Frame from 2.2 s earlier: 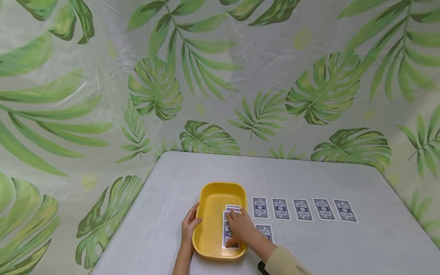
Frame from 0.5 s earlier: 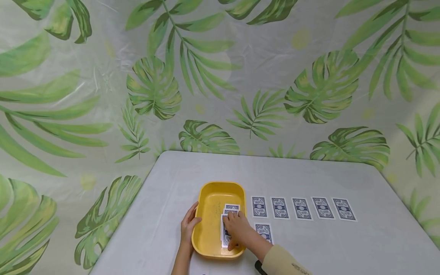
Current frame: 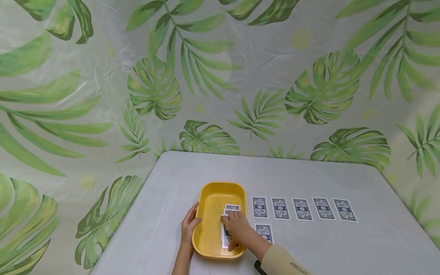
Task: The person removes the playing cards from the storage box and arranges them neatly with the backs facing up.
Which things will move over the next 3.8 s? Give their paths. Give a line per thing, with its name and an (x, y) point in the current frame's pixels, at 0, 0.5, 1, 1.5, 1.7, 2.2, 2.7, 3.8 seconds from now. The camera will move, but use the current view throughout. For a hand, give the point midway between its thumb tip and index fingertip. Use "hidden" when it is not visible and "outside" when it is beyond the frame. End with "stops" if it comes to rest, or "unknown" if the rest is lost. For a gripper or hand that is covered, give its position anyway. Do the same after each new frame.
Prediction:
blue-backed playing card: (230, 235) (230, 238) (229, 241) (228, 239) (228, 237) (238, 223) (260, 218) (283, 235)
right hand: (229, 233) (228, 236) (229, 239) (225, 237) (224, 233) (236, 222) (257, 217) (282, 234)

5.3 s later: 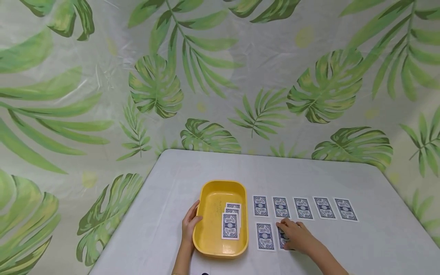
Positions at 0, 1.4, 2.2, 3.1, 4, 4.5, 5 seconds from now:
blue-backed playing card: (230, 225) (230, 225) (230, 226) (230, 232) (231, 233) (231, 237) (231, 240)
right hand: (281, 234) (236, 216) (225, 222) (226, 230) (224, 229) (228, 236) (229, 238)

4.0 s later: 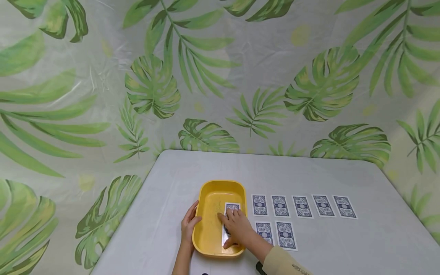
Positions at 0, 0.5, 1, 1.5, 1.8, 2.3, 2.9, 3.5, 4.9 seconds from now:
blue-backed playing card: (230, 233) (231, 236) (230, 240) (229, 239) (228, 234) (239, 215) (268, 213) (293, 215) (323, 239)
right hand: (223, 229) (227, 236) (229, 238) (227, 236) (225, 230) (236, 213) (264, 211) (289, 213) (319, 240)

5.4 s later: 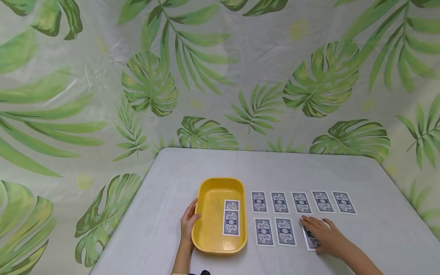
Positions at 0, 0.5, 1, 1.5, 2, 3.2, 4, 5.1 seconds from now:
right hand: (308, 236) (306, 235) (302, 229) (286, 205) (255, 196) (224, 218) (226, 223) (226, 223)

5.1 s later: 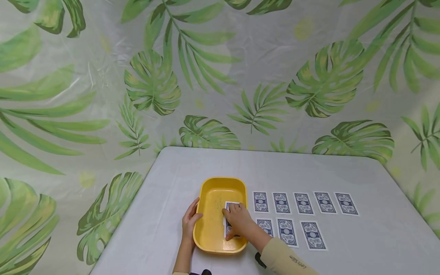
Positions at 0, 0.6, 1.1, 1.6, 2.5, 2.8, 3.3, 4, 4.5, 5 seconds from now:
blue-backed playing card: (232, 225) (232, 225) (233, 232) (231, 237) (248, 211) (270, 211) (304, 219) (342, 235) (338, 234) (338, 234)
right hand: (228, 223) (225, 223) (229, 232) (228, 234) (246, 209) (267, 210) (300, 218) (336, 232) (333, 235) (329, 230)

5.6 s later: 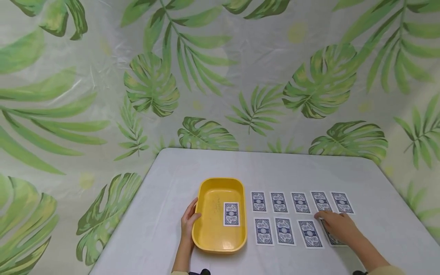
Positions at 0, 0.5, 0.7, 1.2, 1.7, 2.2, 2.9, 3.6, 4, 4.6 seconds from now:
blue-backed playing card: (231, 214) (231, 214) (231, 214) (232, 214) (231, 214) (232, 223) (232, 231) (228, 231) (229, 219) (264, 208)
right hand: (320, 217) (264, 210) (241, 215) (227, 216) (227, 220) (227, 222) (228, 231) (222, 228) (225, 216) (260, 208)

